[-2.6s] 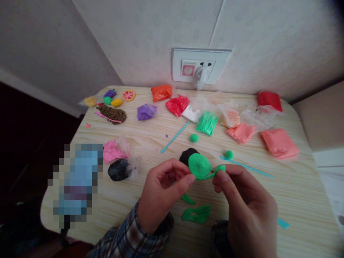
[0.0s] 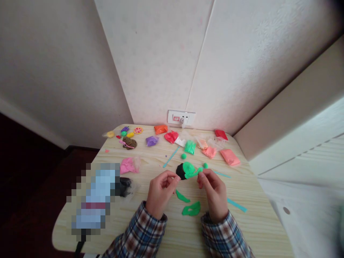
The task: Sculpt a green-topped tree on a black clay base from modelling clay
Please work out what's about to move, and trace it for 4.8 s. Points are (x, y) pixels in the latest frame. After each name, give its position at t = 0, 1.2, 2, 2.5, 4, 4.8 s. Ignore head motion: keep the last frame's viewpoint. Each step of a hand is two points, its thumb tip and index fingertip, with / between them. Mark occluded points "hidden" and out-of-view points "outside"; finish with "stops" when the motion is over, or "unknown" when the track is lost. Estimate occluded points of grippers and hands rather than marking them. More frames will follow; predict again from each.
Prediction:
left hand: (182, 177)/(181, 182) (192, 174)/(188, 177) (192, 175)/(189, 178) (192, 175)/(189, 177) (186, 164)/(184, 166) (179, 158)/(179, 159)
right hand: (200, 173)/(199, 178) (200, 169)/(199, 174) (200, 167)/(198, 175) (201, 164)/(200, 173) (200, 164)/(196, 172) (202, 168)/(201, 171)

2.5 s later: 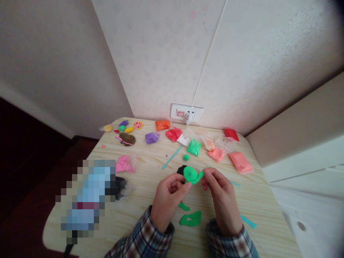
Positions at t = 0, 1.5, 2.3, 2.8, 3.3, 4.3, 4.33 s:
left hand: (192, 185)/(189, 186) (186, 172)/(184, 172) (179, 163)/(180, 163) (193, 163)/(189, 171) (197, 166)/(190, 172) (182, 162)/(181, 166) (182, 165)/(180, 168)
right hand: (205, 172)/(203, 182) (203, 172)/(198, 181) (205, 176)/(204, 179) (199, 171)/(199, 178) (198, 172)/(197, 181) (195, 173)/(195, 182) (195, 173)/(195, 182)

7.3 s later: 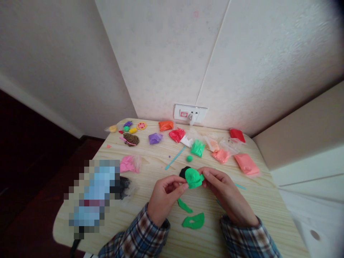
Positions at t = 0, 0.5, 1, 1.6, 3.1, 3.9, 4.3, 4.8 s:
left hand: (189, 185)/(187, 185) (188, 184)/(185, 185) (189, 181)/(187, 181) (179, 166)/(179, 166) (202, 167)/(197, 174) (200, 167)/(197, 173) stops
right hand: (202, 171)/(199, 180) (202, 172)/(201, 182) (203, 171)/(200, 179) (206, 172)/(204, 176) (202, 167)/(203, 174) (200, 167)/(202, 174) (200, 166)/(202, 174) (198, 166)/(199, 177)

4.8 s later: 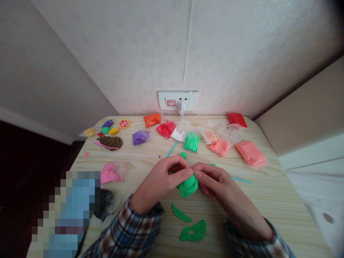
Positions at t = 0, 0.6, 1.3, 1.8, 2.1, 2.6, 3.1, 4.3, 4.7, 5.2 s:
left hand: (194, 171)/(190, 177) (195, 172)/(189, 177) (195, 172)/(189, 178) (194, 172)/(189, 177) (179, 165)/(179, 161) (182, 201)/(180, 196) (180, 200)/(178, 194) (181, 197)/(180, 192) (171, 194)/(172, 190) (188, 232)/(186, 221)
right hand: (190, 170)/(194, 183) (190, 171)/(191, 183) (191, 178)/(188, 189) (189, 185)/(187, 195) (194, 182)/(194, 194) (186, 194)/(192, 203) (183, 193)/(184, 196) (193, 178)/(195, 185) (207, 187)/(204, 184) (202, 235)/(200, 232)

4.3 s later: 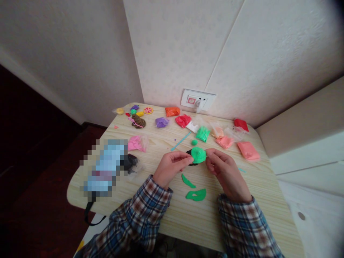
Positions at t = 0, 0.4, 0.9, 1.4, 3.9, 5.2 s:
left hand: (195, 160)/(193, 160) (188, 158)/(186, 158) (192, 193)/(192, 184) (185, 178)/(186, 176) (186, 163)/(185, 152) (198, 155)/(196, 153)
right hand: (205, 150)/(204, 158) (214, 158)/(211, 160) (203, 195)/(201, 194) (217, 194)/(214, 180) (205, 175)/(210, 161) (207, 167)/(208, 151)

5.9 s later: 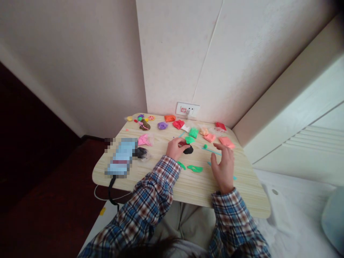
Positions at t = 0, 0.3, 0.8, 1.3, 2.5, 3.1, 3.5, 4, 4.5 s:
plastic bag of black clay: (142, 153) (142, 153) (145, 158) (172, 154) (178, 164) (173, 156) (178, 157) (179, 157) (181, 159)
light blue plastic clay knife: (210, 164) (210, 164) (210, 164) (210, 164) (210, 164) (210, 164) (214, 170) (193, 155) (188, 161)
left hand: (190, 146)/(188, 144) (185, 151)/(186, 143) (145, 159)/(151, 152) (174, 159)/(176, 151) (181, 178)/(185, 153) (176, 160)/(177, 152) (179, 155)/(180, 156) (182, 158)/(182, 152) (183, 157)/(178, 155)
right hand: (213, 154)/(213, 145) (213, 154)/(212, 146) (211, 159)/(208, 153) (176, 155)/(173, 165) (183, 161)/(180, 170) (213, 162)/(214, 163) (218, 169)/(220, 174) (200, 155)/(195, 159) (190, 158)/(186, 167)

